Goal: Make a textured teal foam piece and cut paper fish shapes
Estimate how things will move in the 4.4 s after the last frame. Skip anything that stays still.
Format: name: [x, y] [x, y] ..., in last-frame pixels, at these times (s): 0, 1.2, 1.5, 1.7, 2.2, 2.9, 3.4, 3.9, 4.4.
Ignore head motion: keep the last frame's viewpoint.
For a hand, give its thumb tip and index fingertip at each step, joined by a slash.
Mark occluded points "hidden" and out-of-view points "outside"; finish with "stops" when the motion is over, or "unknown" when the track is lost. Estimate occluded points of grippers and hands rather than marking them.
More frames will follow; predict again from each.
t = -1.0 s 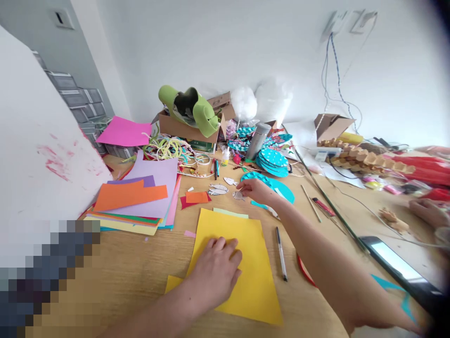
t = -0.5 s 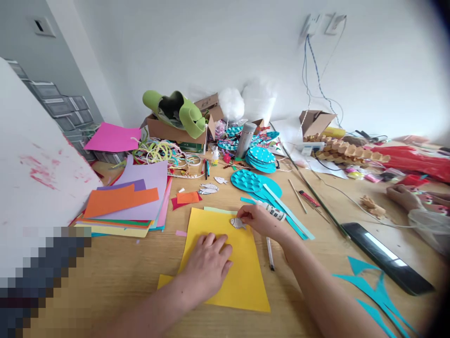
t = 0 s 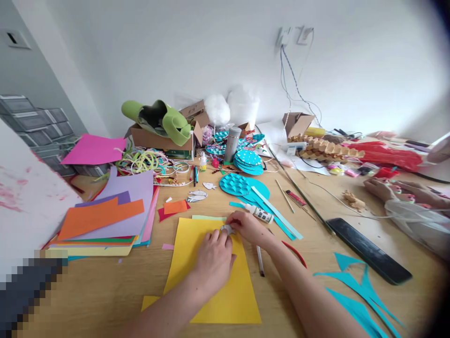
white pen with black ends: [259, 256] [259, 256] [260, 251] [263, 252] [268, 218] [253, 231] [262, 228] [260, 229] [253, 233]
left hand: [235, 251]/[232, 240] [236, 250]/[234, 233] [236, 250]/[234, 234] [236, 250]/[235, 234] [236, 250]/[235, 235] [236, 250]/[234, 233] stops
right hand: [235, 224]/[227, 226] [255, 219]/[252, 222] [258, 234]/[259, 234] [261, 235]/[255, 232] [264, 209]/[262, 206] [244, 220]/[243, 227] [251, 216]/[249, 222] [249, 216]/[246, 222] [242, 221]/[241, 228]

